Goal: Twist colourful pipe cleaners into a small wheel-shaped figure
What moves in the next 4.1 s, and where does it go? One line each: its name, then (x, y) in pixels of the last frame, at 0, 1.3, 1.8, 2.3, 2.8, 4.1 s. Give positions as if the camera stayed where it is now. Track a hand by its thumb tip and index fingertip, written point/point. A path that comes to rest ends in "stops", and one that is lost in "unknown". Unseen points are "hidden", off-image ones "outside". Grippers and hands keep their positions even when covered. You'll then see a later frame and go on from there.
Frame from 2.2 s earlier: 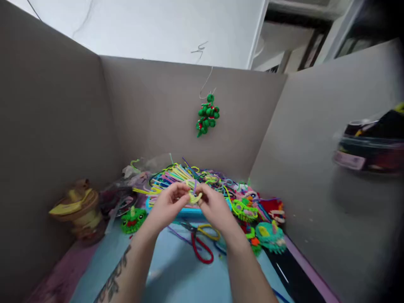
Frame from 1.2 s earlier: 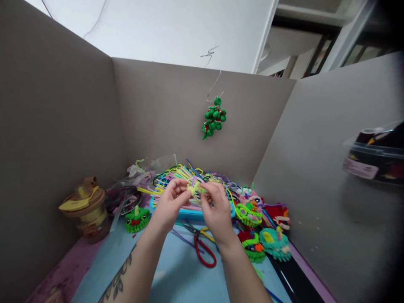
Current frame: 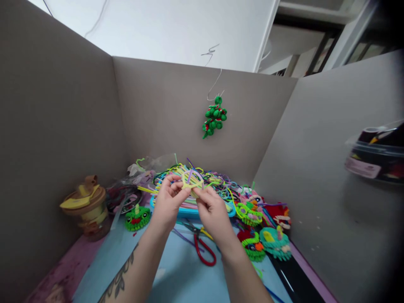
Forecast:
yellow and purple pipe cleaner wheel: (191, 183) (192, 189) (195, 197) (197, 192) (196, 193) (195, 189)
left hand: (190, 188)/(180, 180) (191, 191)/(183, 182) (199, 205)/(196, 196) (195, 195)/(191, 188) (196, 196)/(193, 188) (195, 193)/(188, 184)
right hand: (199, 198)/(188, 190) (197, 198)/(194, 198) (197, 201)/(198, 203) (202, 189)/(201, 195) (201, 190)/(203, 197) (200, 191)/(198, 191)

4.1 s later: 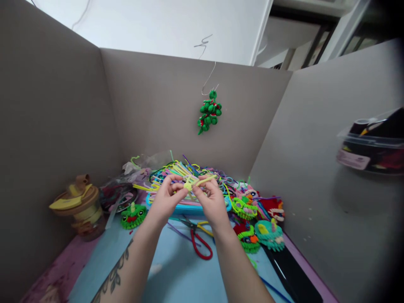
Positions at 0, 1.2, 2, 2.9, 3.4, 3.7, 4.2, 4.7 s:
yellow and purple pipe cleaner wheel: (189, 185) (191, 188) (191, 191) (192, 189) (184, 180) (184, 180) (176, 185) (184, 179)
left hand: (189, 190)/(182, 181) (187, 190)/(186, 185) (186, 190)/(187, 188) (185, 190)/(187, 188) (182, 183)/(177, 181) (185, 186)/(178, 182) (177, 182)/(171, 180) (184, 184)/(178, 183)
right hand: (194, 187)/(193, 188) (200, 187)/(196, 187) (194, 196)/(195, 196) (189, 195)/(190, 195) (192, 191)/(186, 179) (191, 191)/(184, 181) (179, 204)/(174, 183) (190, 192)/(187, 182)

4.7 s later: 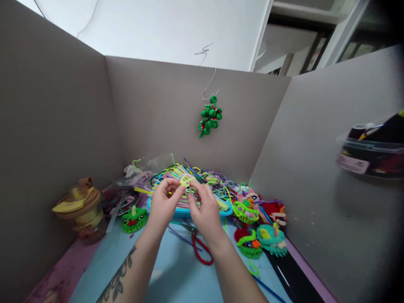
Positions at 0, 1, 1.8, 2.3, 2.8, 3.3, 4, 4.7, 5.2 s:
yellow and purple pipe cleaner wheel: (186, 183) (191, 191) (186, 186) (185, 188) (192, 196) (193, 203) (194, 193) (191, 190) (187, 192)
left hand: (185, 187)/(180, 186) (189, 195)/(185, 193) (183, 187)/(177, 185) (181, 186)/(176, 183) (190, 195)/(184, 191) (192, 202)/(190, 195) (187, 193)/(185, 189) (187, 191)/(182, 187) (187, 191)/(182, 187)
right hand: (191, 196)/(188, 185) (197, 195)/(192, 198) (189, 202)/(192, 212) (206, 193)/(195, 201) (198, 199)/(195, 202) (198, 196)/(200, 200) (200, 191)/(198, 194) (206, 192)/(202, 187) (196, 194)/(190, 192)

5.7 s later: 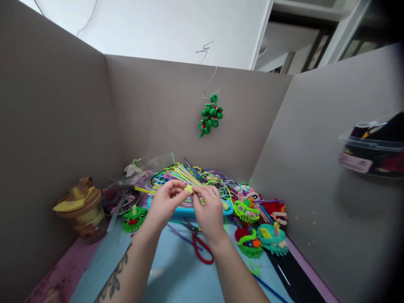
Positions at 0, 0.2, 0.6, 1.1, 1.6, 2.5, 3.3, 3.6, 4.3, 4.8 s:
yellow and purple pipe cleaner wheel: (189, 191) (190, 192) (192, 198) (192, 199) (190, 193) (187, 196) (186, 195) (184, 195) (190, 200) (188, 197)
left hand: (190, 192)/(185, 189) (191, 193)/(186, 190) (191, 199)/(188, 195) (192, 199)/(189, 198) (190, 195)/(184, 193) (189, 196)/(181, 194) (182, 186)/(181, 184) (181, 186)/(182, 184) (189, 198)/(190, 197) (186, 192)/(188, 190)
right hand: (196, 193)/(190, 191) (197, 194)/(190, 192) (196, 201)/(193, 203) (194, 199)/(195, 207) (196, 197)/(193, 198) (188, 201)/(189, 201) (190, 215)/(182, 198) (183, 215)/(184, 193) (193, 199)/(190, 201) (193, 199)/(193, 192)

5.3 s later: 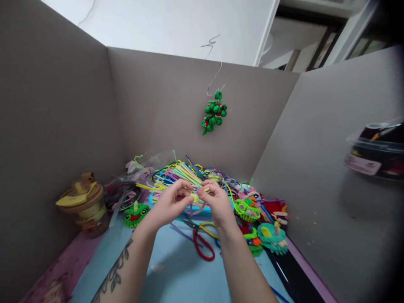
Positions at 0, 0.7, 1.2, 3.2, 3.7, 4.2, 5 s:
yellow and purple pipe cleaner wheel: (195, 199) (194, 189) (193, 193) (203, 196) (202, 193) (205, 182) (197, 184)
left hand: (194, 198)/(193, 192) (186, 186)/(186, 189) (185, 187)/(187, 184) unknown
right hand: (198, 190)/(200, 194) (200, 188)/(200, 191) (199, 187)/(201, 195) (207, 189)/(208, 195) (207, 188)/(206, 193) (215, 181)/(212, 184) (206, 185)/(205, 187)

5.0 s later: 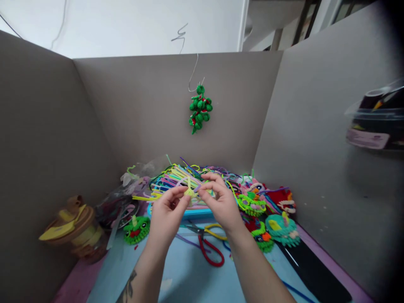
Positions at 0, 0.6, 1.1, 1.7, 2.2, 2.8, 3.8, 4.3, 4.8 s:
yellow and purple pipe cleaner wheel: (190, 191) (187, 192) (181, 190) (185, 190) (189, 191) (189, 189) (187, 187) stops
left hand: (191, 196)/(188, 189) (190, 196)/(184, 190) (184, 191)/(178, 188) (185, 192)/(181, 190) (190, 195)/(186, 191) (192, 197)/(187, 193) (188, 193)/(182, 190) stops
right hand: (200, 190)/(199, 193) (202, 189)/(200, 191) (195, 196)/(191, 194) (196, 194)/(188, 190) (199, 194)/(192, 196) (199, 196)/(192, 197) (200, 193)/(196, 192) (195, 194)/(193, 196) (193, 195)/(187, 193)

